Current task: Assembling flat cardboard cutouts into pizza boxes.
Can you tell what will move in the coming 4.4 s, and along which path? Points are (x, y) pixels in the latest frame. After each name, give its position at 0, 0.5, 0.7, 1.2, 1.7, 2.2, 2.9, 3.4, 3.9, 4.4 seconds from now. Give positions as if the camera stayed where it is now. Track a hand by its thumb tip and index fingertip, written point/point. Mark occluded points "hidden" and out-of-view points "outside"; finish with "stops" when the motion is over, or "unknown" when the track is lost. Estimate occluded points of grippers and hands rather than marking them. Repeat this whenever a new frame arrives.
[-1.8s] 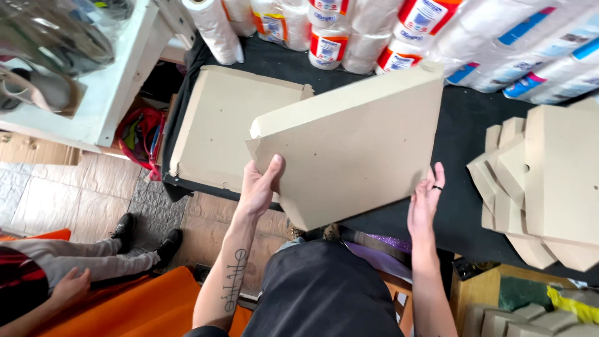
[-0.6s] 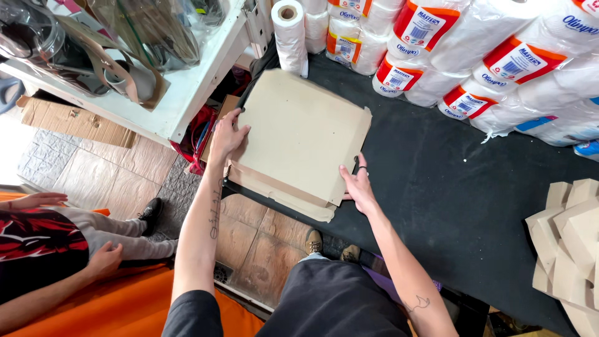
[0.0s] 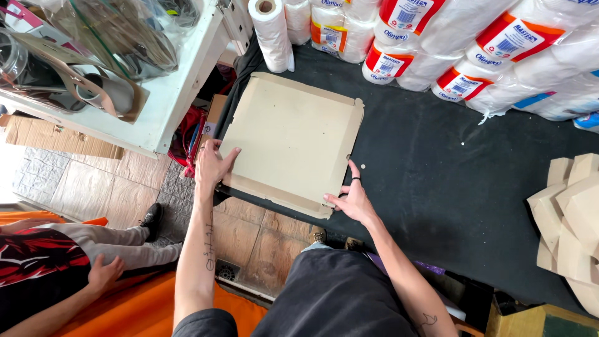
brown cardboard pizza box tray: outside outside outside outside outside outside (463, 187) (442, 175) (442, 173) (439, 171)
left hand: (240, 149)/(220, 146) (235, 153)/(224, 143) (239, 154)/(232, 141) (438, 241)/(442, 229) outside outside/(590, 173) (385, 163)/(397, 146) (393, 175)/(392, 156) (458, 238)/(444, 233) (455, 234)/(441, 232)
right hand: (327, 197)/(352, 163) (323, 202)/(344, 169) (339, 201)/(352, 172) outside outside outside (556, 228)/(540, 213) (484, 223)/(485, 213) (466, 249)/(468, 246) (464, 244)/(463, 243)

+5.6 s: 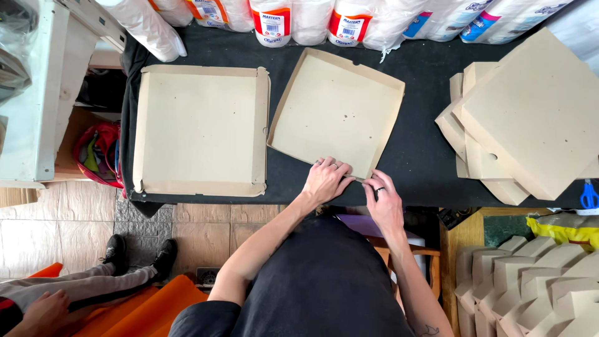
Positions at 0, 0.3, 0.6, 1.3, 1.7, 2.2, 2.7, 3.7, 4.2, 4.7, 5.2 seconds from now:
brown cardboard pizza box tray: (337, 114) (335, 116) (336, 115) (345, 123) (342, 111) (336, 113) (346, 122) (334, 116) (335, 119) (351, 125) (296, 162)
left hand: (354, 179)/(344, 174) (357, 176)/(348, 177) (358, 175)/(347, 177) (287, 174)/(290, 155) (347, 185)/(336, 176) (355, 179)/(350, 178) (283, 177)/(295, 154) (358, 180)/(355, 180) (359, 185)/(357, 180) (344, 187)/(361, 171) (213, 179)/(213, 171)
right hand: (364, 185)/(365, 183) (368, 183)/(370, 182) (366, 183)/(367, 182) (399, 180)/(401, 177) (349, 191)/(352, 186) (370, 186)/(371, 185) (401, 182)/(403, 180) (373, 187)/(370, 184) (381, 189)/(382, 188) (400, 181)/(419, 163) (352, 181)/(352, 169)

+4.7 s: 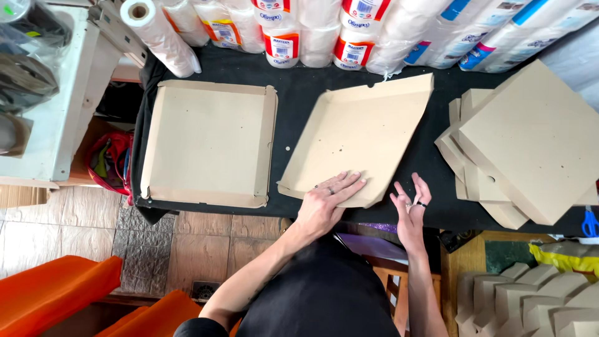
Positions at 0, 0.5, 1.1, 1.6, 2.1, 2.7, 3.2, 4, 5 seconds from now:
brown cardboard pizza box tray: (356, 142) (304, 175) (228, 125) (217, 149) (216, 146) (210, 148) stops
brown cardboard pizza box tray: (533, 140) (533, 140) (533, 140) (533, 140) (533, 140) (533, 140) (564, 134) (522, 153) (334, 156)
left hand: (347, 199)/(364, 185) (223, 185)/(224, 179) (147, 169)/(124, 148) (151, 163)/(135, 160) (146, 166)/(136, 162) (312, 187)/(311, 171) (476, 176)/(463, 171) (419, 156)/(422, 153) (277, 149)/(290, 140)
right hand: (401, 197)/(420, 181) (355, 196)/(356, 186) (277, 167)/(294, 145) (241, 188)/(262, 154) (241, 194)/(263, 159) (362, 181)/(363, 172) (562, 206)/(577, 218) (556, 246)/(526, 232) (392, 178)/(395, 161)

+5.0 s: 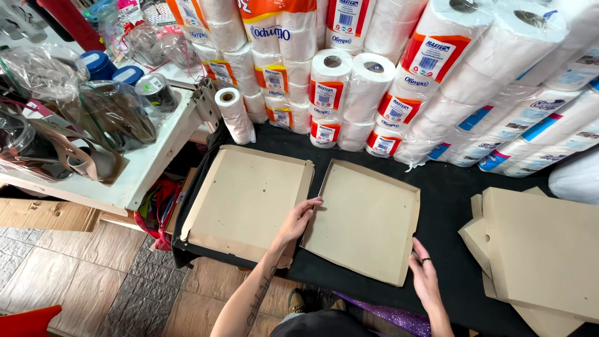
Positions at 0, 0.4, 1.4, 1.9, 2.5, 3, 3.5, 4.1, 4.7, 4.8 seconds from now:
brown cardboard pizza box tray: (361, 222) (360, 226) (373, 231) (371, 221) (362, 219) (372, 225) (369, 215) (365, 217) (377, 227) (377, 227)
left hand: (310, 211)/(322, 205) (383, 283)/(378, 268) (320, 286)/(351, 258) (365, 284)/(355, 269) (384, 277)/(374, 274) (311, 262)/(318, 242) (372, 280)/(365, 273) (380, 280)/(373, 280) (317, 266)/(328, 255) (324, 267)/(326, 254)
right hand: (412, 256)/(415, 240) (394, 289)/(395, 287) (427, 290)/(427, 286) (366, 290)/(372, 291) (398, 287)/(396, 290) (423, 283)/(431, 279) (377, 289)/(378, 284) (389, 290)/(387, 288) (432, 293)/(431, 290) (414, 290)/(414, 287)

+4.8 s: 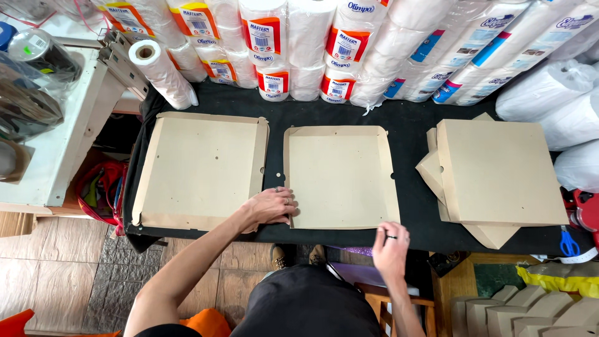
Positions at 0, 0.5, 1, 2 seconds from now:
brown cardboard pizza box tray: (340, 178) (345, 167) (331, 161) (367, 191)
left hand: (293, 225)/(294, 212) (335, 231)/(331, 227) (343, 224)/(342, 224) (287, 212)/(296, 212)
right hand: (380, 231)/(381, 228) (337, 240)/(342, 239) (348, 229)/(351, 229) (373, 212)/(403, 185)

